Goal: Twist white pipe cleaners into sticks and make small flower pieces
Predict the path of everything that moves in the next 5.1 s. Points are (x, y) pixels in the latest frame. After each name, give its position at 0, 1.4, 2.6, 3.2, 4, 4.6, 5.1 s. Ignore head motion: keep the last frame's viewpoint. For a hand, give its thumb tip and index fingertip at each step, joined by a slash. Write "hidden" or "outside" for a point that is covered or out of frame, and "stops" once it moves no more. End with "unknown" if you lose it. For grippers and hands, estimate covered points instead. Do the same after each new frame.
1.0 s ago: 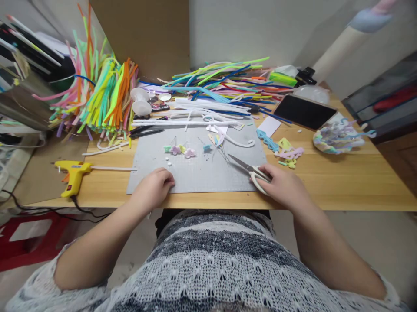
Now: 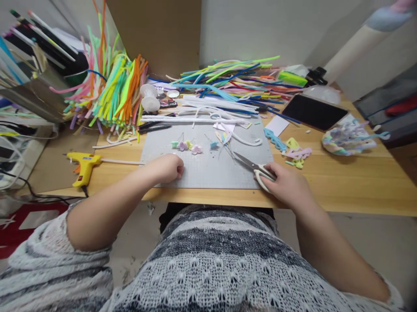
white-handled scissors: (257, 169) (251, 175) (272, 176) stops
curved white pipe cleaner piece: (120, 141) (120, 141) (120, 141) (112, 137) (212, 183) (219, 174) (218, 183)
left hand: (177, 177)/(178, 179) (179, 180)/(178, 179) (96, 144)/(96, 139) (113, 144)/(109, 141) (204, 177)/(198, 174) (194, 164)/(189, 167) (210, 182)/(210, 184)
right hand: (259, 176)/(264, 175) (269, 175)/(266, 170) (293, 164)/(292, 162) (290, 163)/(290, 160) (217, 193)/(209, 179) (230, 182)/(227, 185) (230, 184)/(224, 186)

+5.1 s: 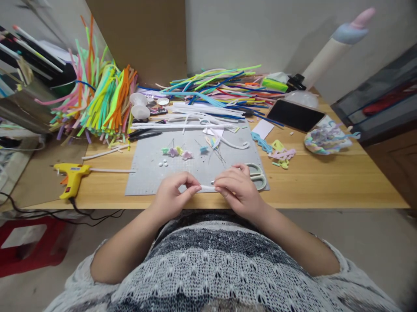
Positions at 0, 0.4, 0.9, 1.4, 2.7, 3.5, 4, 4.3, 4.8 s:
curved white pipe cleaner piece: (207, 188) (209, 182) (211, 184) (210, 193) (208, 192) (214, 200) (210, 196) (211, 201) (211, 208)
left hand: (200, 187)/(200, 189) (203, 184)/(201, 184) (206, 185)/(202, 185) (207, 193)/(207, 196) (205, 187)/(205, 189) (210, 199)/(211, 201) (205, 198)/(209, 199) (204, 206)/(210, 205) (207, 215)/(212, 215)
right hand: (218, 189)/(213, 191) (219, 186)/(214, 188) (220, 187)/(216, 189) (211, 196)/(210, 202) (212, 199)/(211, 201) (213, 200)/(216, 203) (210, 194)/(209, 197) (211, 194)/(209, 197) (209, 207)/(214, 209)

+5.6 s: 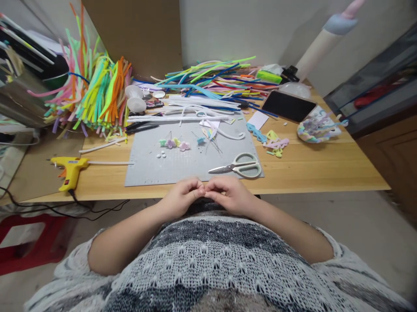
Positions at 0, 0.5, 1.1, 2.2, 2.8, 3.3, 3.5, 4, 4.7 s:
white-handled scissors: (237, 167) (237, 167) (237, 167) (237, 167) (237, 167) (236, 167) (239, 165) (252, 181) (254, 180)
curved white pipe cleaner piece: (204, 188) (203, 190) (204, 190) (202, 193) (205, 175) (202, 167) (204, 165) (210, 163) (237, 161)
left hand: (207, 191)/(202, 198) (203, 194)/(204, 194) (204, 196)/(203, 189) (204, 194)/(201, 196) (210, 178)/(207, 178) (203, 169)/(199, 171) (204, 169)/(200, 166) (211, 166)/(206, 166) (239, 163)/(233, 166)
right hand: (206, 196)/(207, 198) (203, 193)/(206, 196) (205, 190)/(207, 193) (203, 195)/(205, 198) (211, 186)/(204, 183) (247, 168)/(242, 162) (247, 174)/(244, 168) (250, 199)/(240, 183) (246, 185)/(248, 186)

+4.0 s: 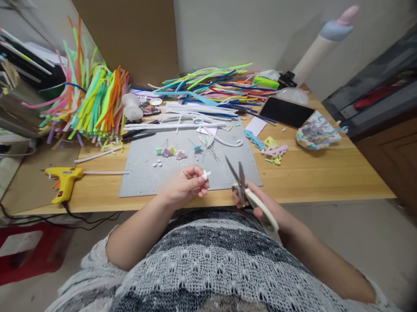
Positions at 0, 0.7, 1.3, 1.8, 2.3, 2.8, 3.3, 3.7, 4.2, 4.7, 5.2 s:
white-handled scissors: (249, 196) (250, 194) (263, 177) (247, 170) (238, 168) stops
curved white pipe cleaner piece: (206, 175) (234, 172) (254, 159) (172, 180) hidden hidden hidden hidden hidden hidden hidden
left hand: (207, 179)/(202, 178) (236, 174)/(231, 176) (254, 159)/(254, 160) (176, 182)/(171, 181) (155, 185)/(155, 188) (155, 183)/(153, 186) (157, 182)/(156, 186) (159, 182)/(157, 185) (159, 184)/(157, 184) (160, 184)/(153, 180) (160, 183)/(157, 183)
right hand: (248, 214)/(237, 194) (243, 199)/(246, 198) (256, 177)/(257, 185) (252, 176)/(250, 171) (243, 173)/(243, 167) (243, 173)/(243, 167) (243, 174)/(243, 167) (243, 174)/(244, 168) (242, 175)/(242, 169) (202, 208)/(197, 202) (240, 159)/(239, 163)

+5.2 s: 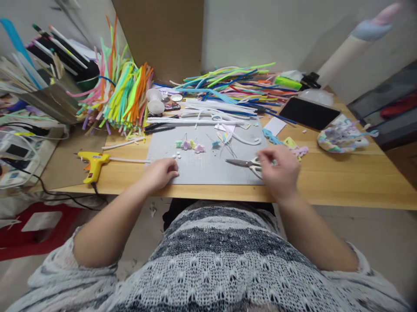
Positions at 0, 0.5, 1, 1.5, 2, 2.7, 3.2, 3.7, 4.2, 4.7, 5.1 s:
short white pipe cleaner piece: (137, 140) (137, 140) (137, 140) (137, 139) (137, 141) (153, 138) (224, 168) (223, 169) (227, 172) (235, 166) (226, 174)
left hand: (178, 173)/(175, 173) (174, 153)/(171, 155) (123, 137)/(122, 136) (137, 142)/(134, 139) (136, 141)/(132, 141) (155, 139)/(151, 141) (226, 170)/(222, 173) (223, 170)/(216, 173) (229, 172)/(225, 175) (211, 172)/(211, 173) (221, 175)/(221, 178)
right hand: (262, 154)/(260, 158) (280, 154)/(278, 163) (285, 153)/(308, 134) (286, 154)/(300, 141) (284, 154)/(297, 143) (270, 157)/(271, 151) (225, 167)/(228, 168) (292, 142)/(292, 142) (231, 177)/(224, 172) (244, 165)/(243, 170) (233, 174)/(231, 179)

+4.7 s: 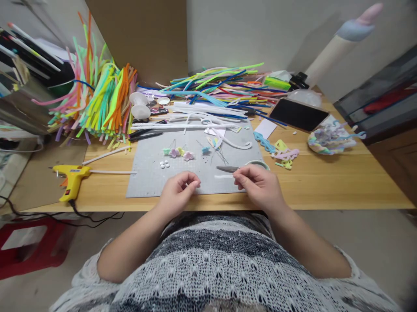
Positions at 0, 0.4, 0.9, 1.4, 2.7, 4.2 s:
short white pipe cleaner piece: (224, 177) (216, 186) (214, 185) stops
left hand: (200, 183)/(200, 184) (211, 186)/(211, 189) stops
right hand: (234, 175)/(234, 180) (223, 185)/(221, 189) (224, 185)/(220, 187) (216, 189)/(211, 190) (213, 191)/(212, 197) (216, 192)/(214, 193)

